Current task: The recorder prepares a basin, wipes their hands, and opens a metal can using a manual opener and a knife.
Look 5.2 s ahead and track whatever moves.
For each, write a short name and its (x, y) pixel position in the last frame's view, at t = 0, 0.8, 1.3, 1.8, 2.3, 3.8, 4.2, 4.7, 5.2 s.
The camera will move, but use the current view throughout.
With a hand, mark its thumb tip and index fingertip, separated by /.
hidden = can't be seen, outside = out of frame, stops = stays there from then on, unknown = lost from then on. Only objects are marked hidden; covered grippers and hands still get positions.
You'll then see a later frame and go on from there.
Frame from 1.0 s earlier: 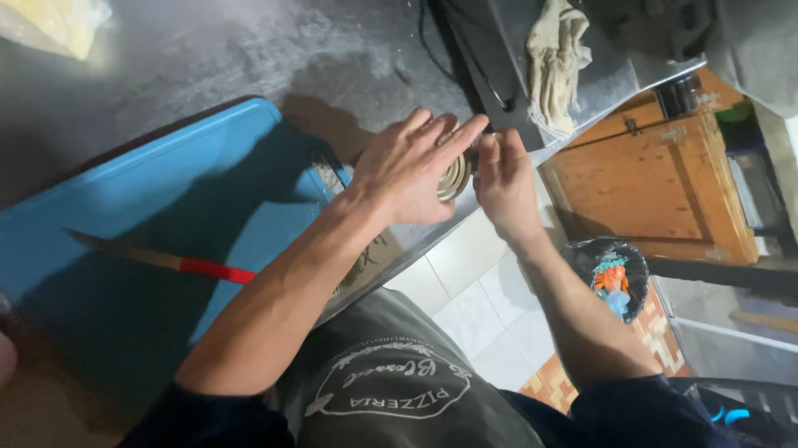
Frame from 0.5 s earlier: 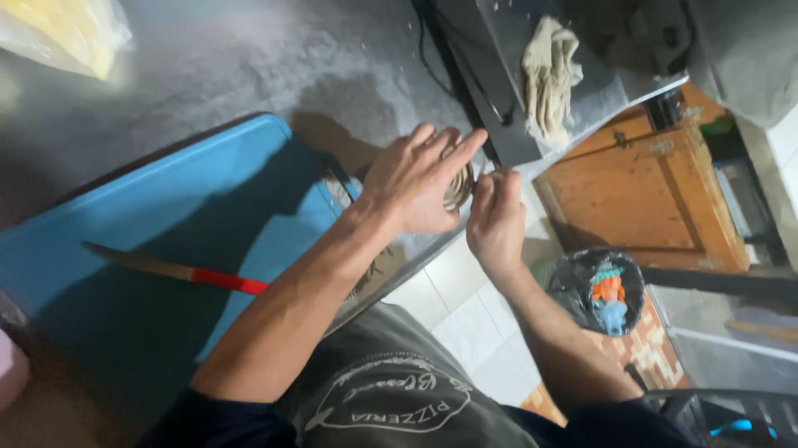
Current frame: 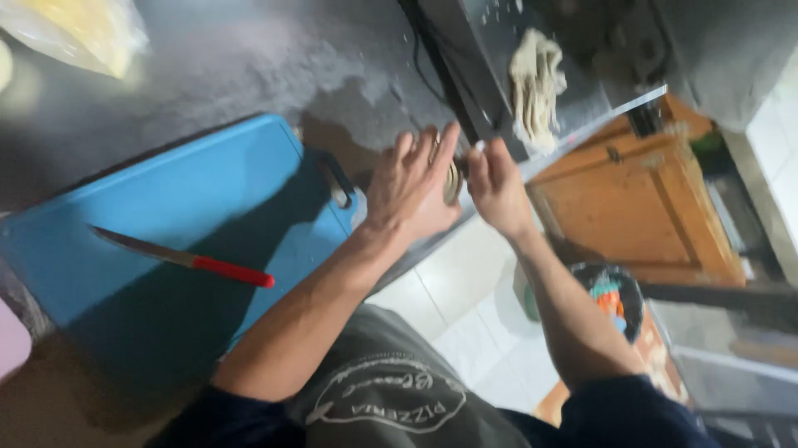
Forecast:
metal can: (444, 182) (445, 185) (424, 172) (438, 180) (441, 179) (445, 179) (445, 176) (445, 184) (444, 184)
small metal can opener: (469, 159) (470, 172) (474, 165) (470, 168) (471, 171) (467, 163) (476, 161) (474, 175) (472, 176)
left hand: (449, 197)/(455, 122) (447, 199)/(459, 130) (410, 151)/(337, 41) (439, 226)/(461, 141) (441, 208)/(457, 146) (454, 201)/(444, 137) (434, 206)/(455, 144) stops
right hand: (474, 148)/(473, 158) (479, 162)/(481, 170) (478, 157)/(473, 171) (479, 152)/(473, 165) (477, 167)/(476, 171) (472, 147)/(470, 156) (482, 161)/(477, 165) (474, 164)/(473, 172) (480, 167)/(481, 176)

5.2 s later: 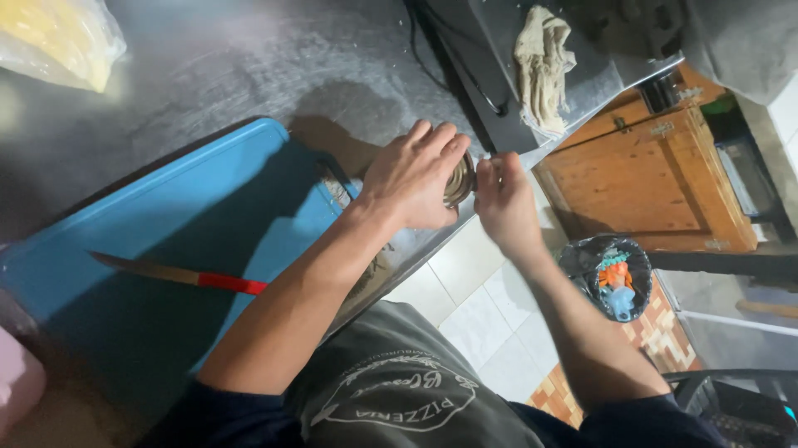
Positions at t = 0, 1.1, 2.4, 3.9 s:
metal can: (450, 180) (444, 170) (452, 178) (406, 169)
small metal can opener: (479, 169) (479, 156) (478, 165) (467, 147)
red-handled serrated knife: (187, 276) (187, 276) (187, 276) (214, 279)
left hand: (444, 204)/(459, 143) (449, 209)/(447, 94) (448, 203)/(476, 118) (253, 273)/(218, 302)
right hand: (486, 160)/(488, 168) (484, 145)/(480, 151) (488, 158)/(488, 168) (459, 156)/(470, 143)

